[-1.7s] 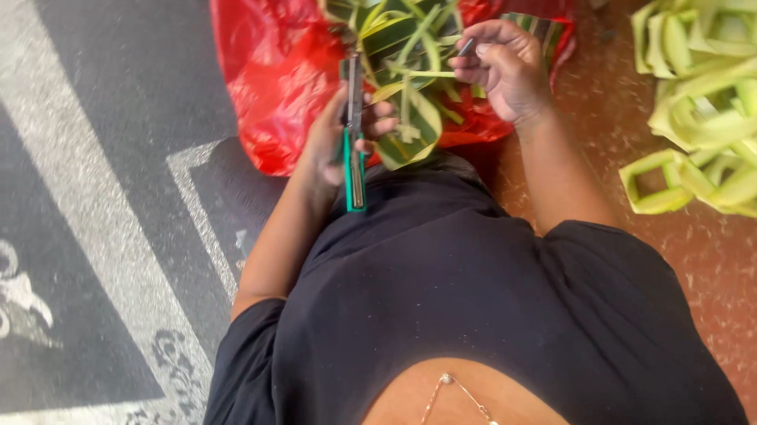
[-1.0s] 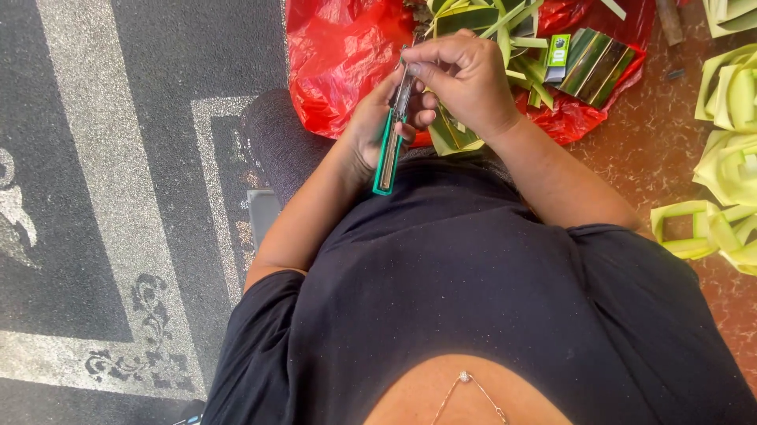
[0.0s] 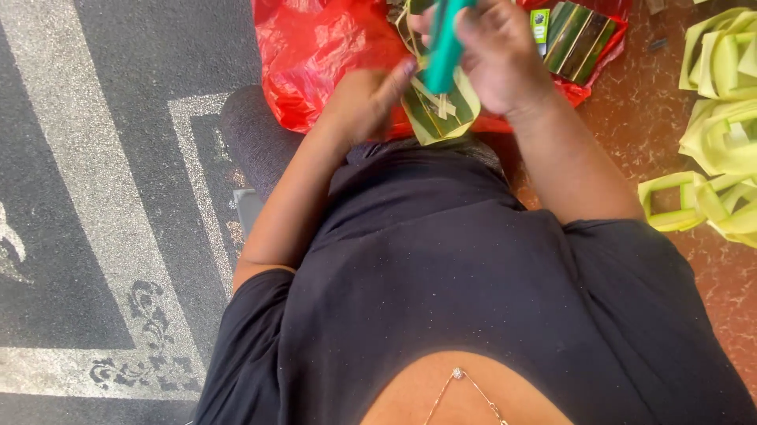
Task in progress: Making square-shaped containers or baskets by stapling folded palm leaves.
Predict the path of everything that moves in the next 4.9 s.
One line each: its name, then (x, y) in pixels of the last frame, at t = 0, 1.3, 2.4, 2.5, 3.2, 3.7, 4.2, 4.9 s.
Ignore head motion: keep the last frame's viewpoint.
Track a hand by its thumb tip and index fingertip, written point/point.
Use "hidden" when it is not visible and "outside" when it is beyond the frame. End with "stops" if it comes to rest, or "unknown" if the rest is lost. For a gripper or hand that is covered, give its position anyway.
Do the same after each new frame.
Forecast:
green stapler: (446, 45) (430, 54) outside outside outside outside (479, 13) outside
dark green leaf basket with pale rim: (440, 106) (423, 88) (425, 34) (428, 36) (446, 52) stops
pale square palm leaf frame: hidden hidden hidden hidden (420, 78) (412, 26) outside (410, 17)
dark leaf panel with pale V-shaped strips: hidden hidden hidden hidden hidden outside outside (408, 24)
left hand: (402, 59)/(410, 88) (383, 67)/(385, 53) (397, 30)/outside (393, 29)/outside (412, 74)/(425, 65) (377, 27)/(392, 18) (367, 5)/outside (381, 5)/outside
right hand: (461, 27)/(443, 4) (421, 72)/(421, 8) unknown

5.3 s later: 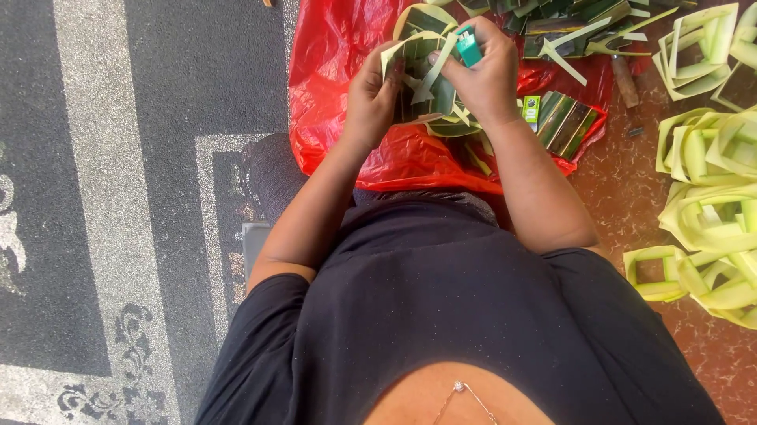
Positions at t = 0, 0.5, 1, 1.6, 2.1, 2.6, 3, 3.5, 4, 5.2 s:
green stapler: (468, 47) (457, 51) (450, 70) (446, 75) (428, 87) (611, 60) (734, 42) outside outside (442, 61)
pale square palm leaf frame: (420, 76) (393, 63) (396, 78) (404, 92) (435, 108) (436, 132) (434, 141) stops
dark leaf panel with pale V-shaped strips: (421, 81) (396, 69) (396, 83) (405, 98) (434, 113) (434, 136) (433, 145) stops
pale square palm leaf frame: hidden hidden hidden hidden hidden hidden (694, 35) (437, 69) (414, 63) (392, 49)
dark leaf panel with pale V-shaped strips: hidden hidden hidden hidden hidden hidden hidden hidden outside (399, 55)
left hand: (400, 67)/(403, 44) (385, 77)/(391, 70) (385, 85)/(392, 74) (376, 93)/(376, 80) (409, 89)/(416, 85) (399, 127)/(393, 107) (420, 97)/(415, 65) (430, 96)/(430, 77) (378, 59)/(404, 50) (369, 46)/(369, 35)
right hand: (433, 54)/(454, 44) (442, 59)/(452, 39) (426, 85)/(445, 56) (427, 88)/(441, 53) (436, 99)/(438, 67) unknown

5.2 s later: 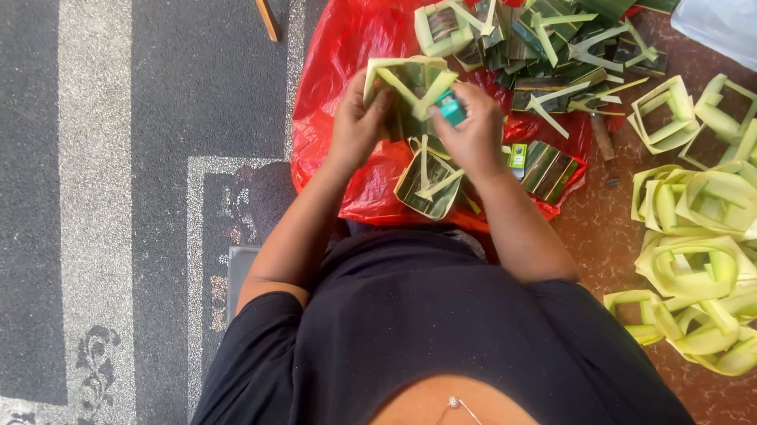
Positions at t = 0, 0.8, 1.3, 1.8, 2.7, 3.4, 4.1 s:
green stapler: (451, 110) (439, 107) (418, 94) (425, 89) (424, 99) (428, 93) (549, 88)
pale square palm leaf frame: (406, 94) (383, 109) (378, 96) (378, 100) (370, 116) (379, 112) (438, 166)
dark leaf panel with pale V-shaped strips: (412, 100) (388, 118) (379, 102) (376, 106) (371, 121) (382, 118) (438, 167)
left hand: (385, 89)/(386, 80) (353, 101)/(348, 73) (364, 98)/(361, 77) (366, 104)/(364, 80) (354, 107)/(356, 94) (357, 118)/(356, 112) (406, 162)/(410, 150)
right hand: (431, 109)/(445, 89) (409, 115)/(408, 98) (398, 102)/(412, 78) (394, 95)/(401, 72) (400, 117)/(413, 80) (405, 114)/(417, 84) (528, 107)/(532, 84)

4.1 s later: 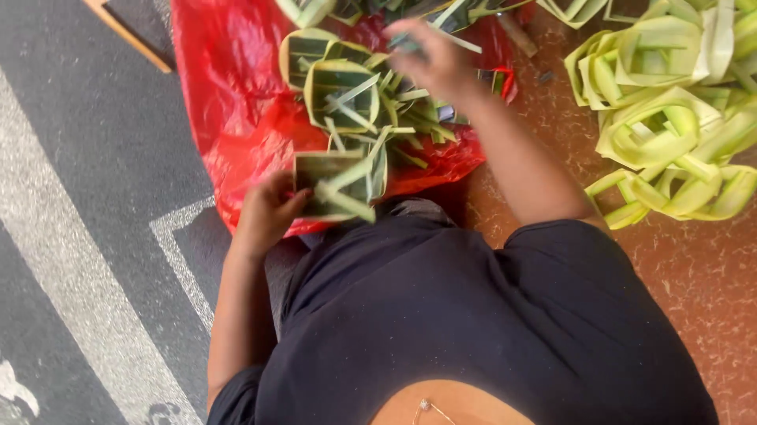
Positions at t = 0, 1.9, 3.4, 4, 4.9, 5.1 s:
green stapler: (406, 45) hidden (286, 118) (281, 113) (274, 140) (281, 130)
pale square palm leaf frame: (331, 185) (346, 164) stops
dark leaf panel with pale V-shaped strips: (330, 188) (343, 166) stops
pale square palm leaf frame: (572, 7) (263, 137) (251, 113) (250, 123) (281, 134) (287, 138)
dark leaf panel with pale V-shaped strips: hidden hidden (259, 120) (259, 127) (287, 140) (295, 143)
left hand: (305, 190)/(304, 175) (201, 142)/(221, 129) (237, 147)/(220, 130) (237, 150)/(221, 139) (261, 156)/(248, 129) (263, 165)/(249, 139)
right hand: (394, 77)/(388, 47) (384, 3)/outside (269, 149)/(261, 112) (275, 134)/(278, 106) (272, 156)/(243, 106) (286, 152)/(272, 119)

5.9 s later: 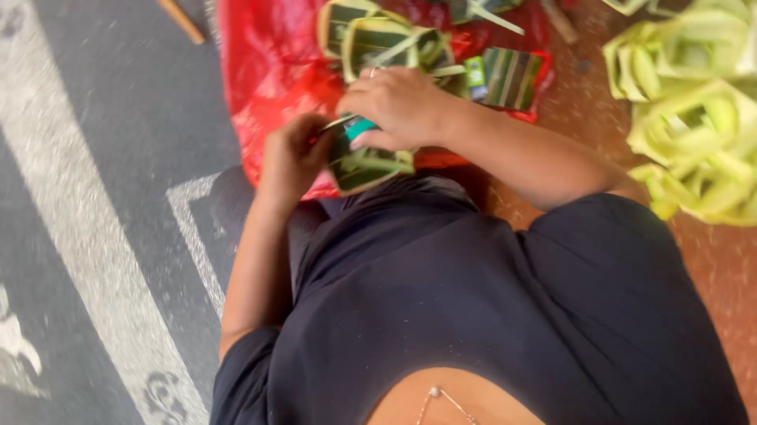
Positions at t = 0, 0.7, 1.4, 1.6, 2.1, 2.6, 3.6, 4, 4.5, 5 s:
green stapler: (358, 128) (608, 6) outside outside outside (316, 62) (326, 53) (328, 68) (321, 81) (344, 49)
pale square palm leaf frame: (367, 153) (335, 178) stops
dark leaf panel with pale V-shaped strips: (368, 162) (332, 177) stops
pale square palm leaf frame: hidden hidden (307, 106) (297, 103) (275, 84) (279, 84) (276, 80) (286, 81) (298, 102) (309, 96)
dark leaf panel with pale V-shaped strips: hidden hidden hidden hidden outside (275, 85) (281, 85) (290, 86) (302, 107) (315, 100)
left hand: (328, 138)/(329, 127) (302, 130)/(294, 119) (285, 111)/(299, 100) (267, 119)/(278, 106) (243, 92)/(252, 73) (234, 93)/(268, 75) (271, 97)/(266, 79) (278, 93)/(276, 77) (296, 104)/(296, 81) (281, 103)/(276, 102)
right hand: (369, 133)/(367, 101) (589, 12)/outside outside outside outside (294, 69)/(294, 38) (314, 70)/(315, 44) (309, 88)/(321, 50) (318, 102)/(289, 48) (338, 92)/(345, 64)

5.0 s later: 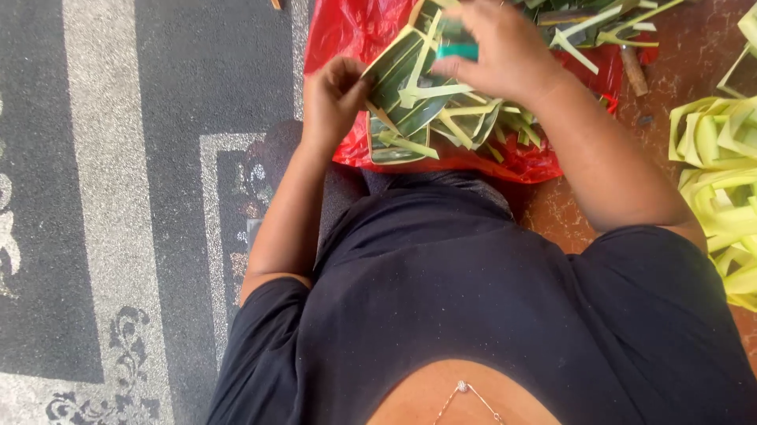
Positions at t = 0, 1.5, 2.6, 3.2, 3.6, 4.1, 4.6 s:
green stapler: (457, 50) outside hidden (577, 2) (460, 19) (473, 37) (465, 48)
pale square palm leaf frame: (407, 83) (403, 160) stops
dark leaf panel with pale V-shaped strips: (409, 89) (401, 164) stops
pale square palm leaf frame: hidden hidden (416, 84) (423, 57) (423, 56) (404, 35) (402, 39)
dark leaf panel with pale V-shaped strips: hidden hidden hidden (497, 38) (431, 63) (408, 41) (404, 43)
left hand: (373, 81)/(369, 79) (393, 70)/(391, 54) (401, 72)/(411, 61) (396, 42)/(406, 25) (396, 44)/(411, 27) (382, 44)/(386, 23) (393, 53)/(387, 35)
right hand: (434, 88)/(450, 64) outside unknown

